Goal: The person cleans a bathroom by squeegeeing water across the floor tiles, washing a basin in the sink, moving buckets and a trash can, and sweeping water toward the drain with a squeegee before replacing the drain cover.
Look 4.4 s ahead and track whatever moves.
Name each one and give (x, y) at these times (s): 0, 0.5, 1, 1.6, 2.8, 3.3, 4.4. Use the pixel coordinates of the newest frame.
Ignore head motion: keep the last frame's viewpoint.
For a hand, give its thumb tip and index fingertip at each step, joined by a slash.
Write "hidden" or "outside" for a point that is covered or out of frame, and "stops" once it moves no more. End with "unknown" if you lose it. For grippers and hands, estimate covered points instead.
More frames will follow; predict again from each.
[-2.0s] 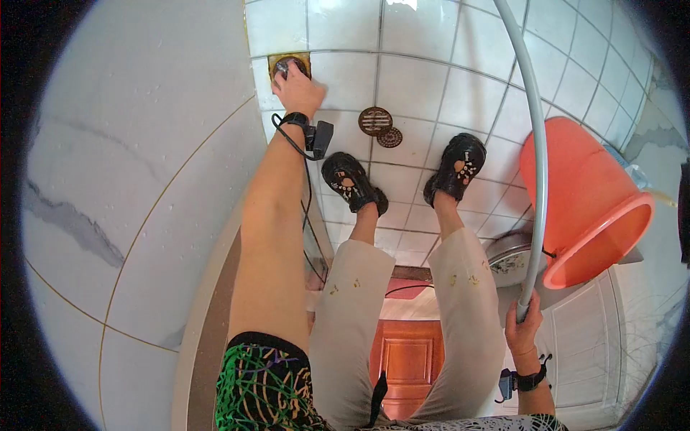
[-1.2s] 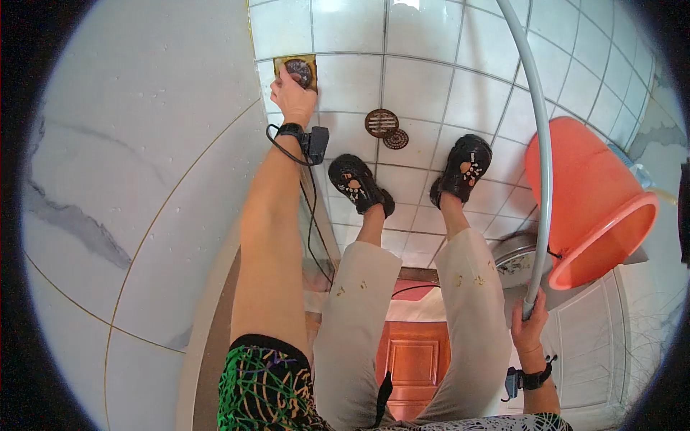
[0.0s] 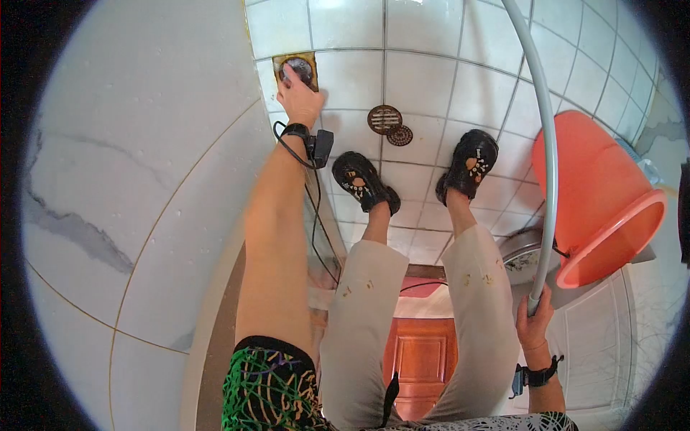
long-handled floor squeegee: (544, 97) (544, 98) (544, 99) (545, 101) (547, 103) (560, 132) hidden
left hand: (313, 92)/(285, 66) (306, 87)/(280, 65) (315, 88)/(284, 63) (313, 86)/(283, 68) (315, 87)/(286, 64) (319, 116)/(300, 96) (293, 231)/(262, 214)
right hand: (527, 300)/(538, 281) (526, 300)/(538, 281) (528, 295)/(538, 278) (528, 294)/(539, 275) (531, 290)/(542, 271) (542, 329)/(562, 303) unknown

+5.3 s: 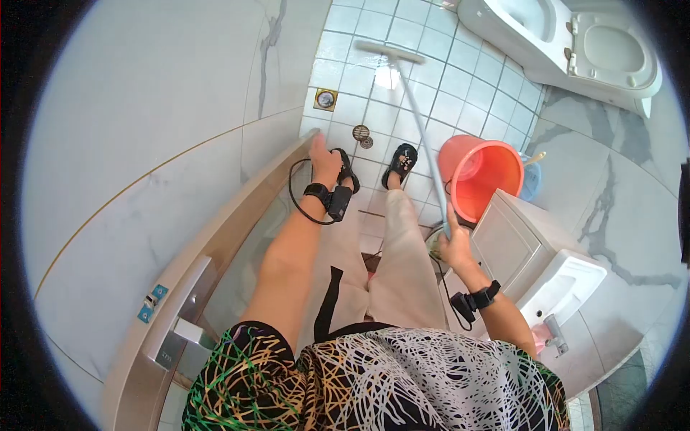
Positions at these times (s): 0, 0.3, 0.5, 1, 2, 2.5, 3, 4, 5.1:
long-handled floor squeegee: (422, 129) (460, 135) (428, 137) (370, 155) (383, 156) (388, 108) (375, 144) (433, 110) (438, 112)
left hand: (333, 149)/(322, 136) (333, 157)/(321, 144) (336, 160)/(323, 147) (331, 161)/(316, 148) (343, 151)/(333, 144) (332, 150)/(326, 148) (323, 142)/(319, 135) (329, 103)/(325, 93) (329, 103)/(324, 97)
right hand: (445, 235)/(455, 203) (441, 207)/(456, 186) (398, 212)/(419, 192) (371, 240)/(385, 209) (377, 236)/(390, 203) (408, 191)/(414, 155) (413, 254)/(415, 218) (432, 213)/(440, 197) (431, 209)/(438, 197)

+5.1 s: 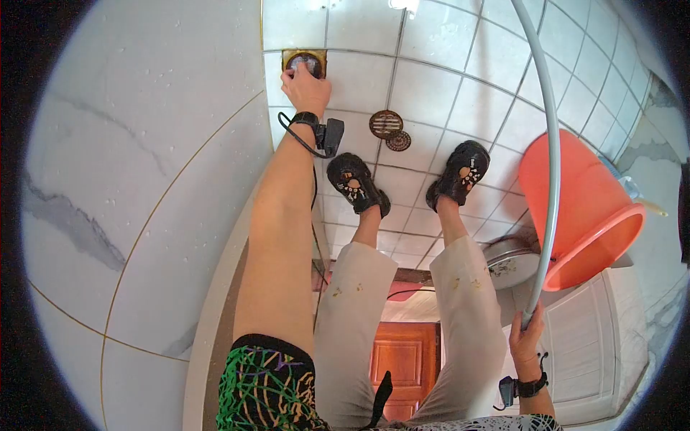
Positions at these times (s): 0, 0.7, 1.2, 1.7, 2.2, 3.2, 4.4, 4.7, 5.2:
long-handled floor squeegee: (550, 106) (537, 129) (472, 206) (593, 373) hidden hidden hidden hidden hidden
left hand: (319, 81)/(307, 69) (318, 103)/(313, 88) (360, 158)/(343, 152) (336, 280)/(329, 247) (324, 333)/(273, 299) outside unknown
right hand: (521, 315)/(536, 295) (513, 333)/(533, 305) (505, 387)/(523, 365) outside/(530, 413) outside unknown

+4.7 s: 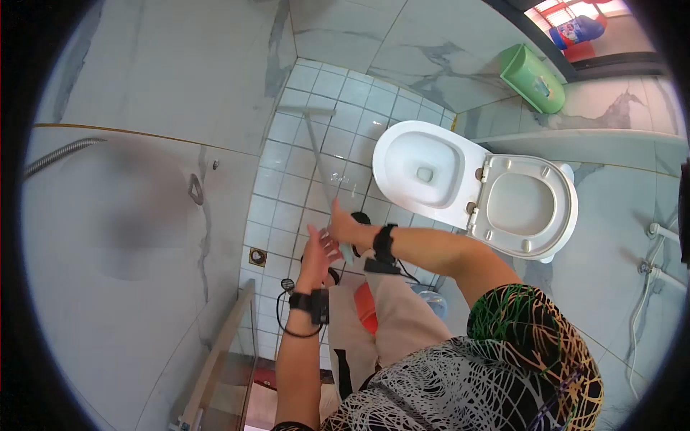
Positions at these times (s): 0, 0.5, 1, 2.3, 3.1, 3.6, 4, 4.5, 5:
long-handled floor squeegee: (320, 164) (384, 128) (330, 239) (373, 241) (397, 267) (392, 302) (380, 316) (367, 328) (377, 321)
pink plastic basin: (481, 398) (481, 398) (481, 398) (481, 398) (481, 398) (481, 398) (481, 398) (478, 391) (471, 387)
left hand: (311, 226)/(332, 229) (283, 265)/(283, 263) (278, 278)/(274, 271) (281, 295)/(273, 287) (310, 293)/(300, 282) (367, 290)/(361, 277) (443, 328)/(440, 317) (478, 378)/(473, 373) (483, 375)/(479, 374)
right hand: (329, 229)/(339, 201) (384, 162)/(385, 151) (357, 298)/(357, 273) (388, 301)/(389, 282) (390, 313)/(392, 301) (386, 343)/(389, 333) (365, 352)/(368, 338) (359, 342)/(360, 333) (365, 340)/(363, 336)

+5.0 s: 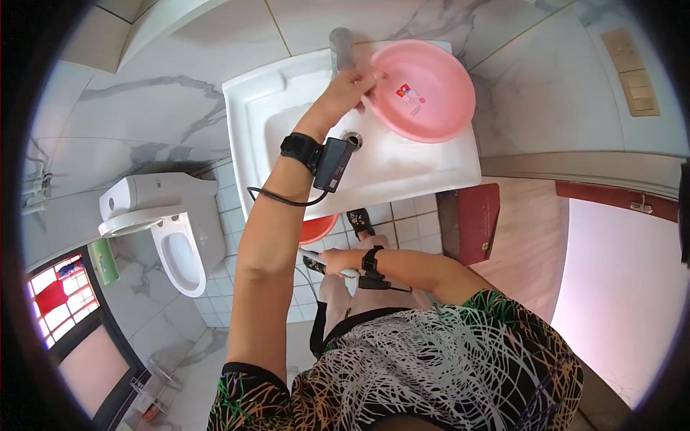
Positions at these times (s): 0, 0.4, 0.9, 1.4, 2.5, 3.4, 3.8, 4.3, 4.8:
long-handled floor squeegee: (306, 254) (298, 252) (282, 248) (275, 253) (315, 260) (392, 252) (418, 243) (420, 233) (416, 241)
metal faucet lever: (342, 40) (331, 40) (331, 43) (331, 43) (343, 51) (264, 53) stops
left hand: (380, 76)/(385, 81) (346, 58)/(348, 73) (364, 111)/(357, 115) (347, 106)/(348, 111) (339, 69)/(318, 65) (275, 228)/(253, 207) (298, 232)/(286, 212) (335, 220)/(332, 213) (327, 225)/(324, 218)
right hand: (333, 269)/(330, 269) (329, 271)/(326, 267) (337, 272)/(335, 272) (339, 271)/(337, 270) (350, 273)/(345, 271) (429, 279)/(417, 272) (441, 282)/(433, 263) (424, 278)/(427, 273) (415, 304)/(413, 307)

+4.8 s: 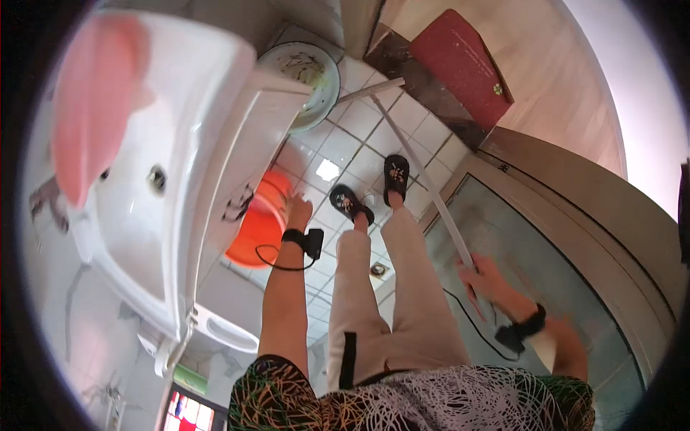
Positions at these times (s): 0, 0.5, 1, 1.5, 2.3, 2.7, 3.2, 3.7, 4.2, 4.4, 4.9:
long-handled floor squeegee: (420, 170) (420, 184) (456, 154) (449, 170) (400, 135) (376, 75) (429, 146) (385, 98) (438, 156) (444, 176) (482, 202)
white enamel basin with scraps: (299, 84) (299, 84) (299, 84) (298, 82) (343, 147) (351, 161) (347, 171) (343, 173) (348, 169) (349, 170) (352, 173)
left hand: (307, 203)/(300, 194) (296, 211)/(286, 203) (321, 145)/(312, 151) (303, 113)/(308, 116) (335, 190)/(332, 192) (341, 205)/(336, 206) (339, 216)/(334, 218) (335, 219)/(327, 219) stops
right hand: (462, 271)/(462, 269) (473, 295)/(478, 300) (492, 269)/(495, 270) (493, 289)/(497, 297) (494, 220)/(498, 225) (431, 131)/(440, 138) (510, 226)/(517, 233) (452, 160)/(459, 166) (504, 245)/(510, 258) (500, 266)/(505, 280) (517, 303)/(513, 315)

